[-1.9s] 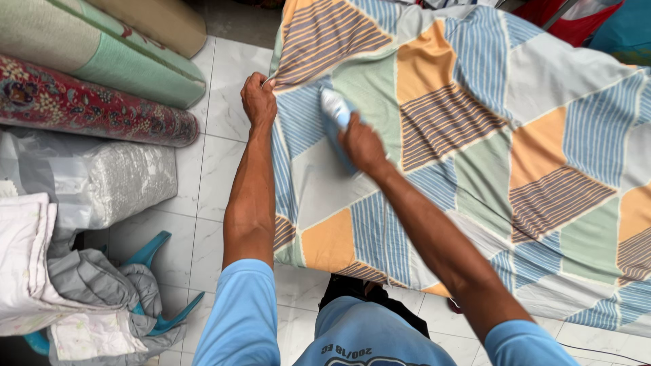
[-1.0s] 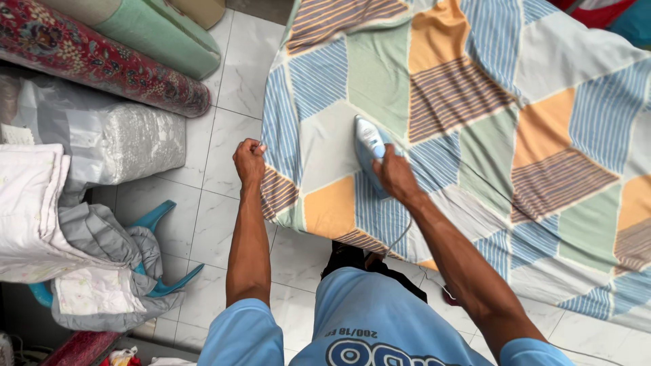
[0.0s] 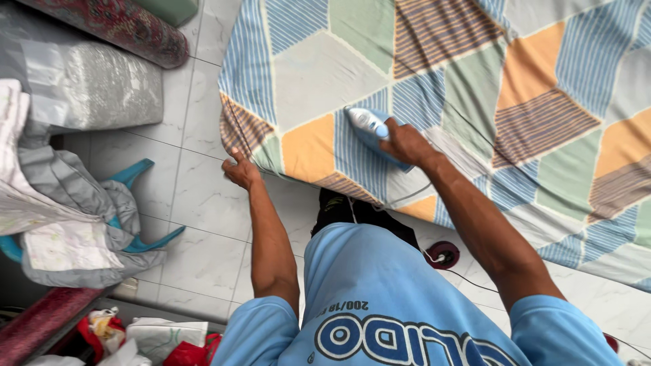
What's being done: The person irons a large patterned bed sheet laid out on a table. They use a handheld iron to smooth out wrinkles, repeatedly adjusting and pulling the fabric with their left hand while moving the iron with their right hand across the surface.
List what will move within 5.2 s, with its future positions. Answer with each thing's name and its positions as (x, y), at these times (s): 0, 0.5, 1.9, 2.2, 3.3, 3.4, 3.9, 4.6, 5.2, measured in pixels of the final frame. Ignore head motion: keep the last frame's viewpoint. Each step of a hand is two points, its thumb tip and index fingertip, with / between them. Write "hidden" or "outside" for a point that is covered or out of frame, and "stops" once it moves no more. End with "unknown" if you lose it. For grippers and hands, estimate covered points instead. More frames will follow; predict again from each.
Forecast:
blue and white iron: (378, 136) (402, 162) (380, 174) (399, 179) (468, 193) (465, 194) (473, 170) (481, 160) (484, 161)
geometric patterned bed sheet: (488, 102) (488, 96) (492, 97) (492, 101) (538, 101) stops
left hand: (234, 148)/(228, 159) (242, 147)/(234, 152) (258, 161)/(260, 167) (251, 157)/(251, 163) (403, 163)/(395, 136) (403, 163)/(394, 136) (403, 164)/(394, 138) (387, 162)/(370, 139) (354, 161)/(325, 150)
right hand: (384, 142)/(389, 127) (410, 173)/(409, 152) (388, 182)/(395, 171) (402, 187)/(408, 177) (476, 207)/(485, 200) (476, 207)/(484, 201) (480, 181)/(491, 176) (485, 171)/(497, 162) (488, 169)/(486, 148)

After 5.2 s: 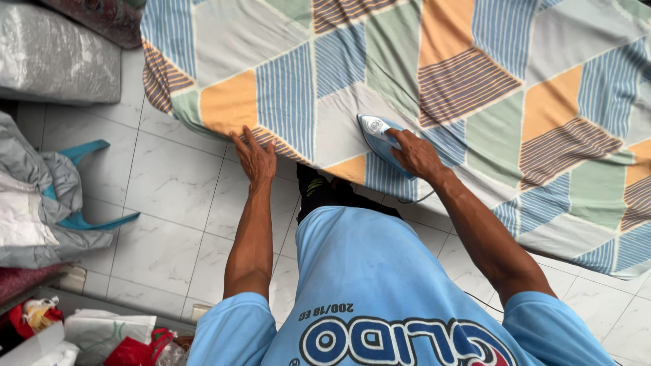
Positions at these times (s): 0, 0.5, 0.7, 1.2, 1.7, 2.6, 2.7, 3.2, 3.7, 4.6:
blue and white iron: (387, 141) (381, 150) (370, 166) (381, 163) (391, 134) (390, 143) (391, 147) (390, 152) (388, 149) (381, 126)
geometric patterned bed sheet: (419, 73) (414, 73) (414, 72) (425, 69) (421, 72) (421, 72) (423, 77) (418, 77) (417, 71) (425, 60)
left hand: (273, 141)/(243, 128) (259, 133)/(231, 137) (262, 137)/(264, 143) (265, 141)/(265, 148) (359, 155)/(339, 124) (203, 96)/(173, 97) (194, 96)/(174, 95) (193, 110)/(178, 112) (182, 110)/(174, 115) (164, 103)/(158, 107)
right hand: (391, 150)/(388, 129) (389, 159)/(384, 132) (375, 176)/(367, 151) (389, 178)/(386, 155) (397, 141)/(402, 117) (394, 153)/(402, 134) (394, 157)/(402, 142) (392, 162)/(402, 147) (390, 158)/(400, 144) (385, 135)/(394, 124)

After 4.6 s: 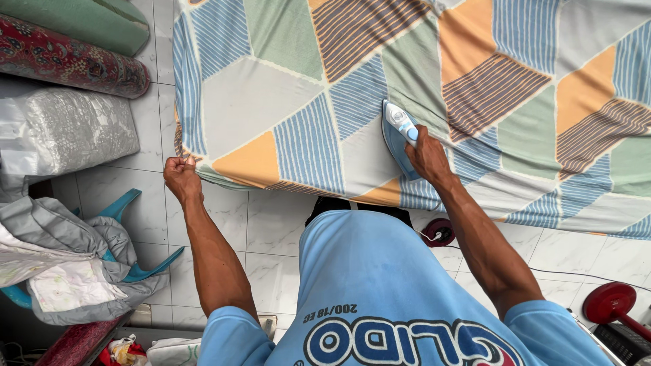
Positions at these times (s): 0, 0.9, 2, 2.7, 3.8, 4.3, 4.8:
blue and white iron: (403, 136) (386, 92) (408, 128) (421, 145) (427, 109) (421, 108) (407, 105)
geometric patterned bed sheet: (444, 88) (442, 91) (465, 88) (439, 74) (430, 64) (427, 64) (427, 68)
left hand: (191, 159)/(187, 164) (187, 159)/(184, 165) (191, 160)/(187, 165) (418, 62)/(427, 41) (437, 5)/(434, 3) (439, 7)/(434, 9) (396, 10)/(402, 2)
right hand: (408, 145)/(416, 131) (392, 94)/(401, 81) (412, 134)/(424, 124) (423, 160)/(427, 147) (423, 125)/(432, 106) (416, 125)/(424, 107) (406, 122)/(411, 104)

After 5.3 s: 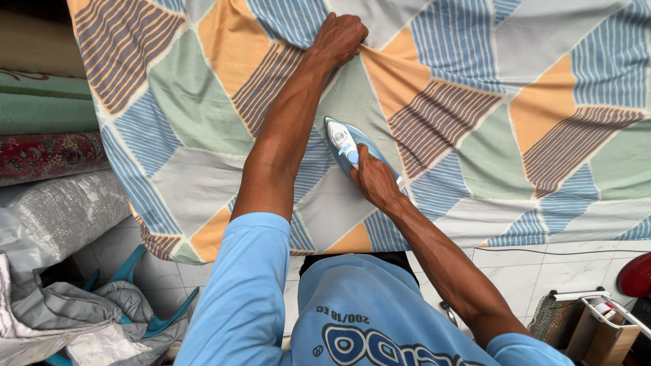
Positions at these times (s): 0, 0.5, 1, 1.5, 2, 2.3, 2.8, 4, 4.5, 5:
blue and white iron: (357, 149) (372, 157) (350, 146) (337, 166) (384, 183) (373, 175) (371, 170) (366, 161) (358, 146) (352, 130)
geometric patterned bed sheet: (394, 119) (394, 123) (399, 129) (397, 144) (391, 145) stops
left hand: (357, 49)/(357, 44) (323, 66)/(319, 48) (230, 104)/(222, 111) (229, 94)/(221, 102) (333, 209)/(328, 194) (337, 219)/(332, 211) (346, 235)/(348, 198) (337, 238)/(332, 202) stops
right hand: (354, 168)/(358, 151) (374, 177)/(380, 156) (352, 161)/(356, 144) (339, 178)/(344, 164) (391, 198)/(395, 178) (383, 183)/(378, 165) (380, 176)/(377, 161) (372, 165)/(372, 152) (366, 147)/(367, 135) (358, 131)/(360, 121)

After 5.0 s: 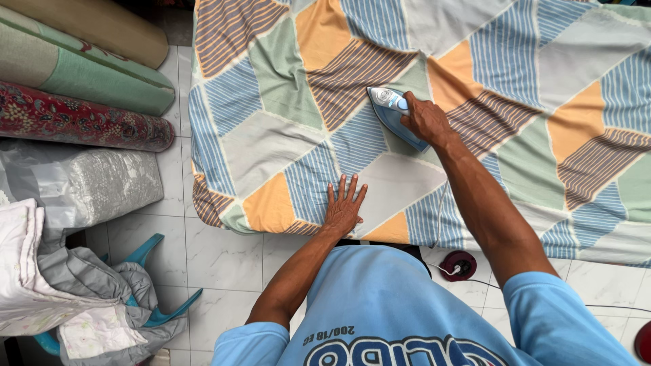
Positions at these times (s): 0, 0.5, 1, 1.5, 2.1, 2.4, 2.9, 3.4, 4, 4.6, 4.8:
blue and white iron: (398, 115) (392, 119) (375, 112) (354, 105) (337, 95) (347, 101) (375, 113) (348, 119) (315, 116) (286, 113) (318, 108)
geometric patterned bed sheet: (446, 114) (446, 114) (428, 117) (418, 113) (413, 114) (416, 113) (421, 113) (405, 113) (379, 112) (368, 106) (369, 103)
left hand: (363, 221)/(365, 185) (306, 129)/(282, 107) (211, 156)/(191, 158) (195, 162)/(188, 167) (188, 162)/(184, 163) (188, 159)/(185, 161) (189, 156)/(186, 160) (173, 159)/(172, 162) (157, 157)/(156, 163) (151, 160)/(150, 165) (152, 161)/(151, 167)
right hand: (403, 116)/(407, 107) (400, 122)/(401, 109) (385, 116)/(383, 100) (365, 108)/(359, 91) (342, 96)/(340, 80) (355, 105)/(354, 89) (384, 117)/(384, 103) (355, 126)/(351, 111) (324, 119)/(319, 105) (297, 116)/(292, 102) (324, 111)/(322, 92)

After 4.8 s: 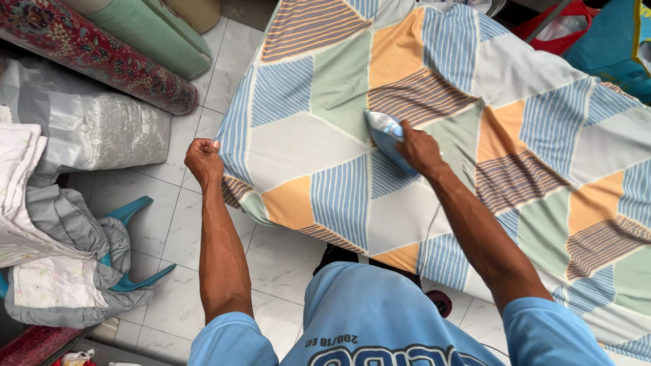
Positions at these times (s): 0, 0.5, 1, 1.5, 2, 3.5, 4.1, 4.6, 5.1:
blue and white iron: (394, 140) (398, 155) (459, 200) (495, 230) (502, 254) (525, 273) (533, 274) (531, 261) (554, 252)
geometric patterned bed sheet: (474, 162) (482, 170) (496, 176) (496, 176) (496, 176) (496, 176) (495, 180) stops
left hand: (216, 142)/(214, 147) (222, 141)/(219, 145) (240, 153)/(218, 144) (436, 234)/(429, 195) (419, 243)/(415, 208) (391, 227)/(384, 230) (544, 167)/(550, 153) (553, 151)/(549, 150) (556, 151)/(551, 149)
right hand: (398, 146)/(403, 127) (401, 160)/(407, 141) (461, 206)/(471, 199) (496, 240)/(507, 231) (504, 263)/(514, 252) (530, 283)/(537, 267) (527, 294)/(531, 272) (524, 280)/(532, 256) (553, 270)/(558, 250)

